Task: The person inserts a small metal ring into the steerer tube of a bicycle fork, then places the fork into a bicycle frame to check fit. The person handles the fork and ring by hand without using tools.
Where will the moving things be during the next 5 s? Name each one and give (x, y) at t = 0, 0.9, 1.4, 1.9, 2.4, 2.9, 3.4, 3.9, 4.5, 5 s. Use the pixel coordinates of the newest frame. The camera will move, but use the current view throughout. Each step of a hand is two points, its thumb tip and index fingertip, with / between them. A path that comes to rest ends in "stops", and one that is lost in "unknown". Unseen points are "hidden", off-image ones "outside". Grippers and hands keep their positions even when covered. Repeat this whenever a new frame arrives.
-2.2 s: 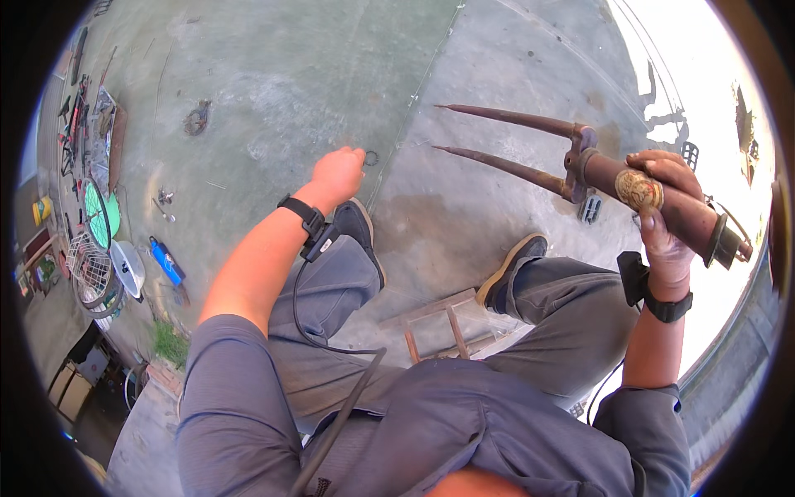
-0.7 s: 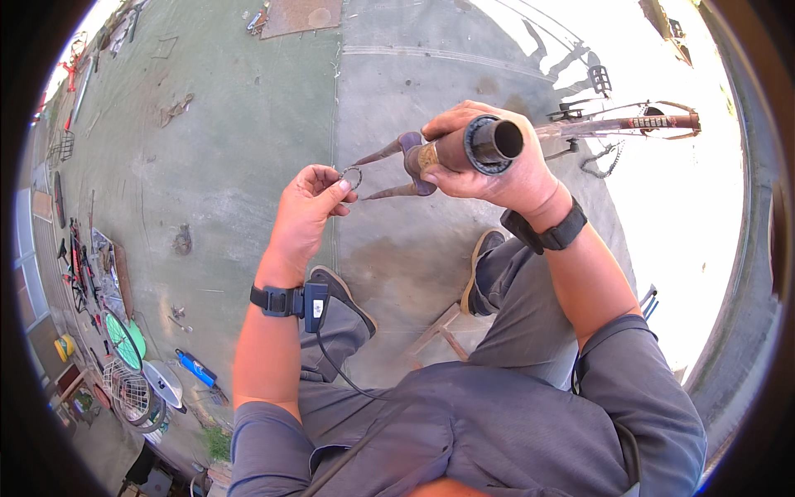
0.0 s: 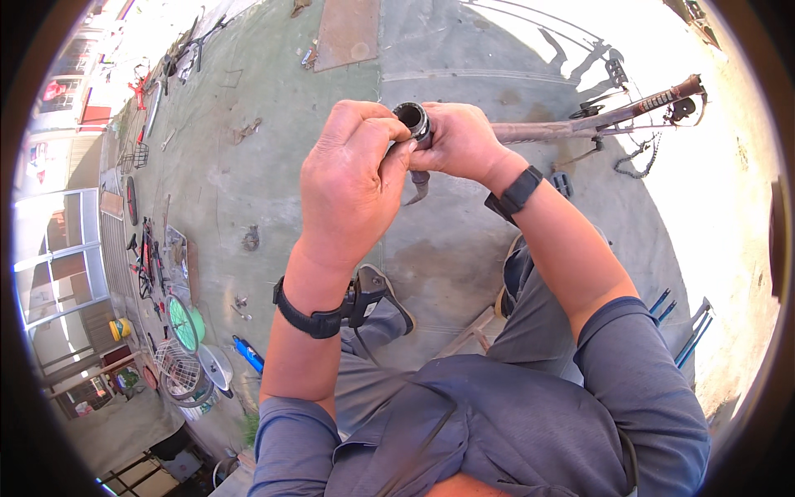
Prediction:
purple bicycle frame with fork: (522, 132) (521, 131) (518, 131) (522, 134) (520, 132) (538, 129) (544, 135) (512, 116) (505, 105) (495, 76)
thin metal bearing ring: (411, 122) (405, 123) (403, 123) (409, 137) (406, 124) (408, 96) (411, 92) (365, 85) (349, 62) hidden
left hand: (403, 144)/(400, 136) (393, 142)/(373, 92) (394, 144)/(366, 96) (420, 163)/(396, 109) (403, 181)/(364, 132) (346, 254)/(320, 232) (373, 240)/(346, 216) (403, 142)/(377, 129) (389, 151)/(357, 133) (325, 261)/(306, 244)
right hand: (396, 154)/(415, 142) (394, 154)/(416, 142) (393, 154)/(413, 140) (399, 166)/(412, 144) (395, 163)/(412, 139) (394, 143)/(412, 125) (389, 145)/(408, 130) (371, 138)/(389, 111) (354, 115)/(374, 83) (376, 47)/(386, 25)

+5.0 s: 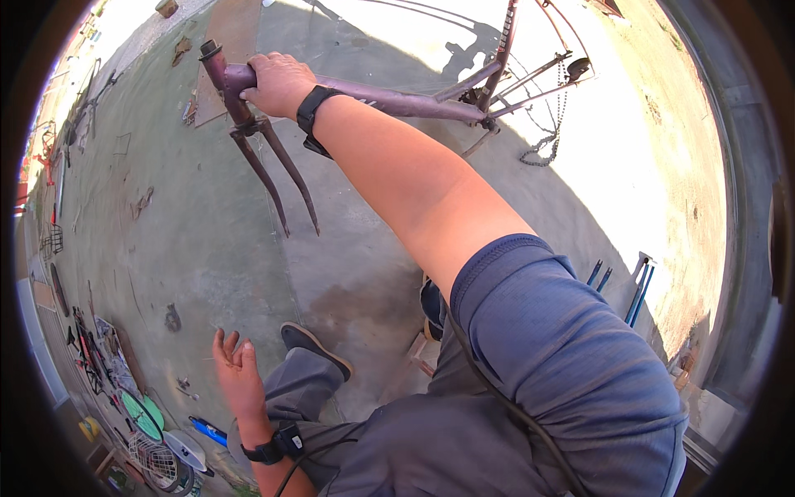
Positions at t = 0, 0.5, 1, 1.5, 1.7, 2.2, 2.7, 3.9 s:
purple bicycle frame with fork: (379, 101) (361, 111) (363, 119) (400, 110) (297, 112) (320, 111) (421, 35) (421, 35)
folding stool with pink woven seat: (420, 360) (420, 360) (420, 360) (420, 360) (420, 360) (420, 360) (450, 423) (364, 366)
left hand: (244, 346)/(221, 330) (263, 344)/(240, 326) (268, 348)/(244, 328) (267, 347)/(243, 329) (274, 341)/(251, 322) (298, 319)/(282, 301) (326, 341)/(311, 328) (287, 373)/(275, 365)
right hand: (243, 95)/(253, 65) (250, 122)/(257, 103) (263, 132)/(266, 111) (285, 123)/(287, 96) (288, 112)/(290, 84) (312, 127)/(312, 110) (447, 415)/(453, 399) (407, 337)/(423, 341)

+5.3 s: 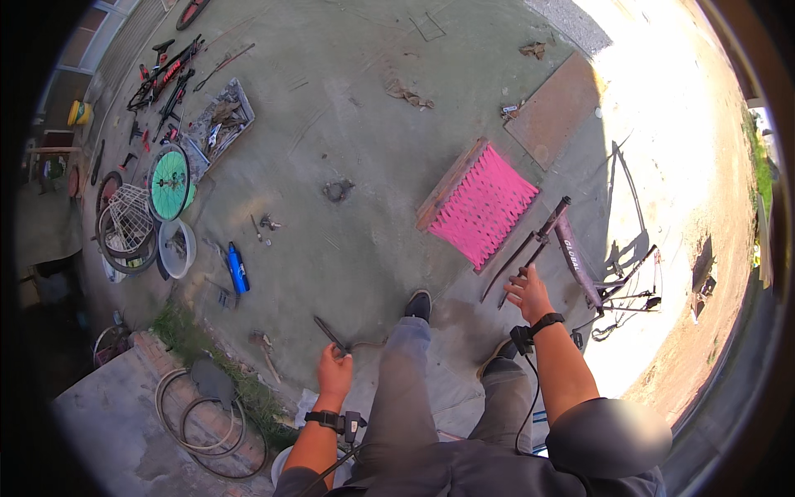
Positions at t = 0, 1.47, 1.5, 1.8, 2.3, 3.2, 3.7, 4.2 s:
left hand: (348, 356)/(332, 343) (178, 149)/(172, 150) (180, 143)/(175, 145) (184, 60)/(182, 64) outside outside outside outside
right hand: (531, 264)/(519, 270) (469, 26)/(463, 49) (468, 20)/(463, 44) outside/(414, 20) outside outside outside outside

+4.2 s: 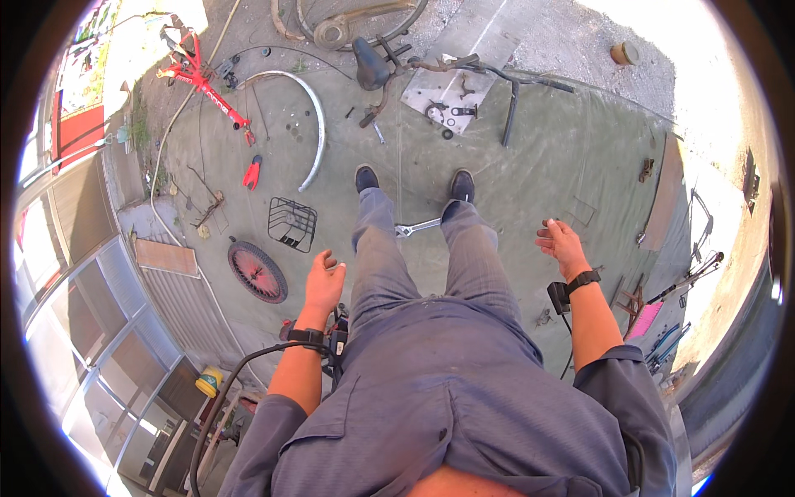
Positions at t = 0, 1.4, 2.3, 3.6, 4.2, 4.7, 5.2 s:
dark threaded headset cup: (447, 134) (448, 137) (461, 137) (639, 319) (696, 330) (683, 286) (682, 221)
left hand: (342, 265)/(327, 251) (396, 181)/(395, 173) (394, 193)/(391, 188) (637, 308)/(629, 290) (706, 306)/(690, 310) (688, 278)/(681, 275) (686, 223)/(686, 216)
right hand: (551, 219)/(544, 223) (442, 142)/(461, 143) (468, 144)/(457, 145) (616, 313)/(634, 299) (584, 346)/(583, 341) (528, 368)/(520, 364) (596, 361)/(589, 357)

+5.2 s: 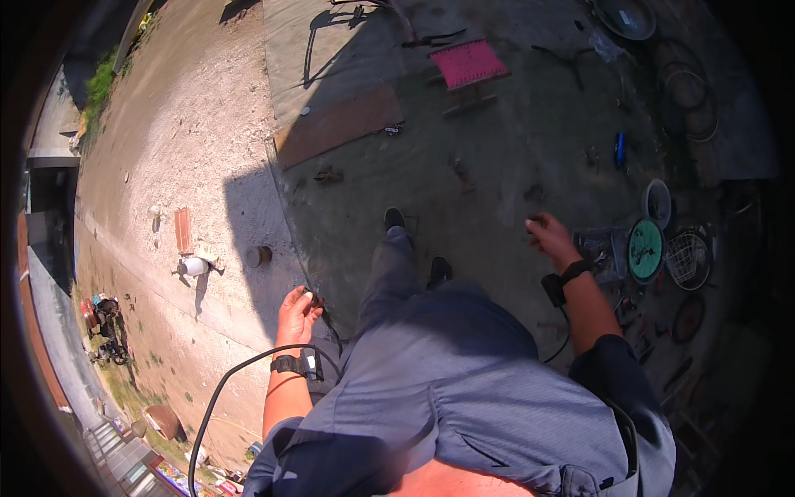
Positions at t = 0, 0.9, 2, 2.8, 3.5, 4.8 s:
folding stool with pink woven seat: (467, 67) (467, 67) (467, 67) (467, 67) (467, 77) (485, 82)
dark threaded headset cup: (312, 299) (346, 22) outside (366, 26) (398, 52) (389, 46)
left hand: (308, 295)/(305, 287) (324, 17)/(357, 17) outside (367, 22)/(362, 29) (397, 48)/(393, 56) (390, 43)/(384, 49)
right hand: (528, 222)/(531, 221) (540, 121)/(541, 129) outside/(535, 4) outside (454, 61)/(459, 67) (440, 72)/(446, 79)

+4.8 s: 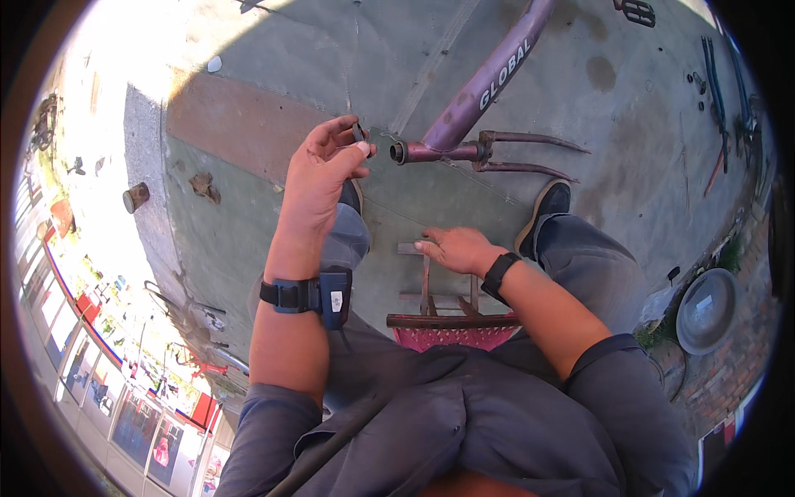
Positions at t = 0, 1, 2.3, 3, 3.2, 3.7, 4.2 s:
folding stool with pink woven seat: (450, 317) (455, 272) stops
dark threaded headset cup: (361, 137) (355, 166) (382, 136) stops
left hand: (362, 143)/(356, 117) (360, 172)/(350, 143) (388, 142)/(375, 119) (387, 140)/(377, 120) (387, 147)/(380, 116) (385, 138)/(378, 116) (385, 127)/(380, 123)
right hand: (417, 245)/(427, 238) (621, 194)/(607, 144) (551, 157)/(554, 112) (548, 162)/(553, 114) (548, 161)/(553, 113) (548, 161)/(555, 113) (552, 164)/(556, 119)

